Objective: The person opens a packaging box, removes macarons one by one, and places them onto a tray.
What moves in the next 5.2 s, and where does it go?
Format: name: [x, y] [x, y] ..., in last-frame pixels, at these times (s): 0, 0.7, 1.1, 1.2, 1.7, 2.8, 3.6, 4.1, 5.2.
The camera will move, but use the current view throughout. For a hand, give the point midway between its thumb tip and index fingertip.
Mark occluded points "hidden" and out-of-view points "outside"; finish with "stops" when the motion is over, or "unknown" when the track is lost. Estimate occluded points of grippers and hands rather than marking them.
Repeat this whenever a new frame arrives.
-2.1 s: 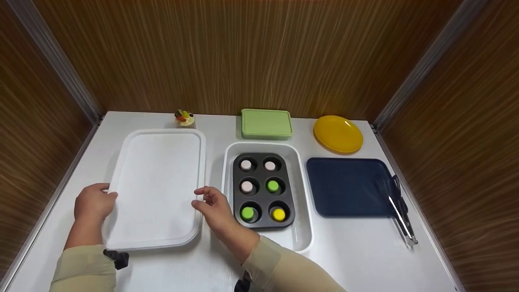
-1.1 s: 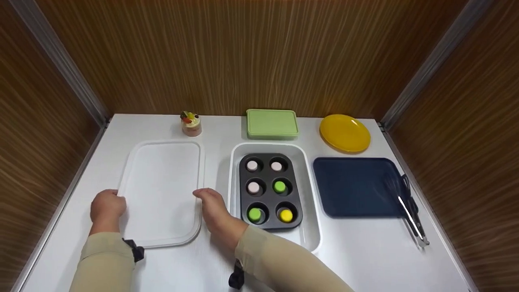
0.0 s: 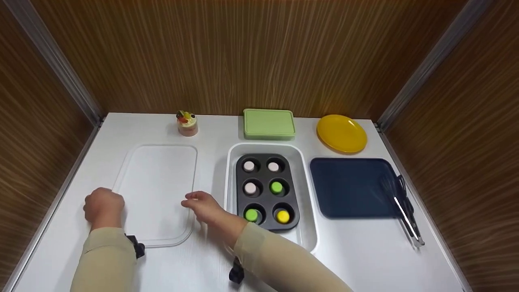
metal tongs: [404, 209] [404, 209] [404, 209] [404, 209] [404, 209] [404, 209] [408, 202] [407, 191] [373, 180]
left hand: [116, 199] [204, 185] [232, 213] [233, 217] [233, 223] stops
right hand: [188, 199] [248, 172] [329, 165] [345, 169] [395, 184] [415, 211] [414, 215] [411, 207] [375, 198]

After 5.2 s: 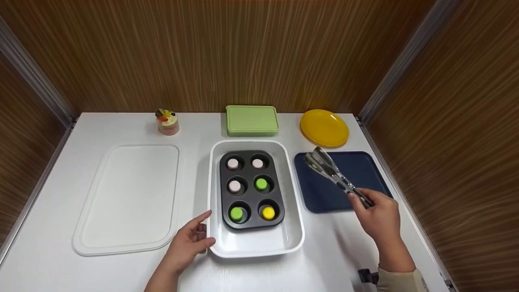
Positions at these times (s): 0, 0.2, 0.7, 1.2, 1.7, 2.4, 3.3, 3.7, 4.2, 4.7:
metal tongs: [340, 180] [330, 181] [307, 188] [282, 201] [271, 212] [265, 213] [265, 211] [269, 207] [285, 192] [310, 170]
green macaron: [236, 213] [236, 213] [236, 213] [236, 213] [236, 213] [236, 213] [236, 211] [239, 205] [254, 183] [287, 157]
right hand: [357, 191] [348, 193] [329, 197] [307, 208] [295, 217] [287, 221] [285, 217] [290, 215] [305, 202] [331, 185]

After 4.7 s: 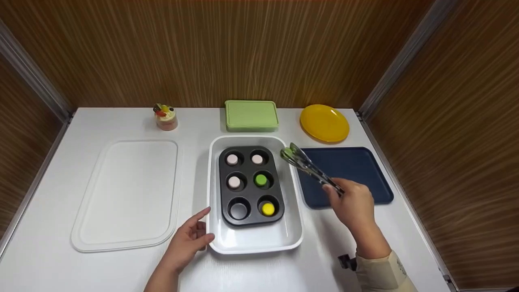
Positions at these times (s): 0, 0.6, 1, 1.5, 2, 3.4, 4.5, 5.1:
metal tongs: [314, 170] [325, 168] [325, 168] [325, 169] [323, 169] [307, 165] [269, 162] [260, 174]
green macaron: [287, 153] [304, 151] [307, 153] [307, 154] [305, 155] stops
right hand: [331, 182] [339, 178] [339, 179] [338, 179] [336, 179] [320, 174] [289, 171] [280, 182]

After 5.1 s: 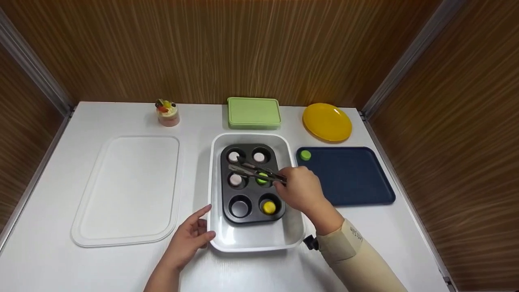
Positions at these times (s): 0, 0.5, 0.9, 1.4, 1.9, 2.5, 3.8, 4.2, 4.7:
metal tongs: [262, 173] [260, 179] [259, 180] [259, 180] [260, 178] [276, 166] [350, 147] [356, 151] [356, 157]
pale pink macaron: [235, 179] [235, 179] [235, 179] [235, 179] [236, 175] [247, 154] [327, 126] [336, 132] [338, 142]
right hand: [282, 181] [283, 185] [283, 186] [278, 186] [283, 186] [294, 174] [367, 158] [373, 161] [372, 166]

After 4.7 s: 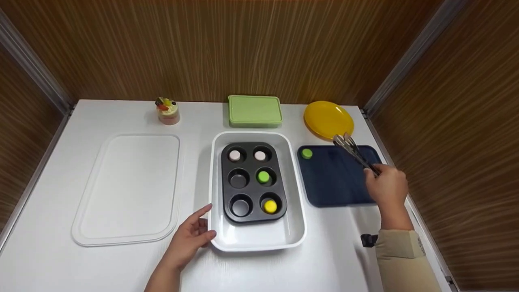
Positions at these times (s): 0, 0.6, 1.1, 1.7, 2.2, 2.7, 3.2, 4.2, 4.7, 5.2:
metal tongs: [358, 156] [353, 162] [350, 164] [351, 159] [333, 150] [316, 140] [297, 129] [265, 146] [259, 152] [256, 157]
pale pink macaron: [340, 140] [334, 149] [332, 152] stops
right hand: [374, 165] [368, 170] [366, 172] [368, 169] [349, 160] [332, 150] [314, 142] [283, 154] [277, 160] [275, 165]

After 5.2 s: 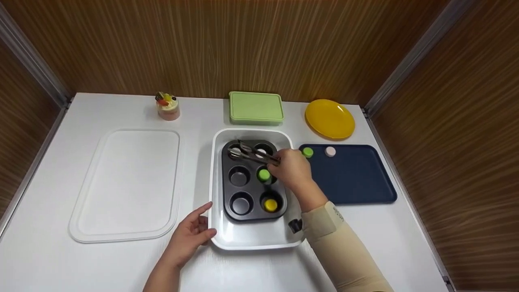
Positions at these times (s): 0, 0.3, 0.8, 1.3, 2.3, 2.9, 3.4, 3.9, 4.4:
metal tongs: [257, 155] [256, 156] [256, 157] [258, 159] [277, 147] [309, 147] [330, 152] [356, 157] [369, 160]
pale pink macaron: [235, 152] [235, 152] [235, 152] [237, 151] [253, 135] [285, 133] [309, 135] [337, 140] [355, 145]
right hand: [277, 163] [275, 165] [274, 166] [275, 167] [294, 157] [324, 157] [345, 162] [370, 166] [384, 169]

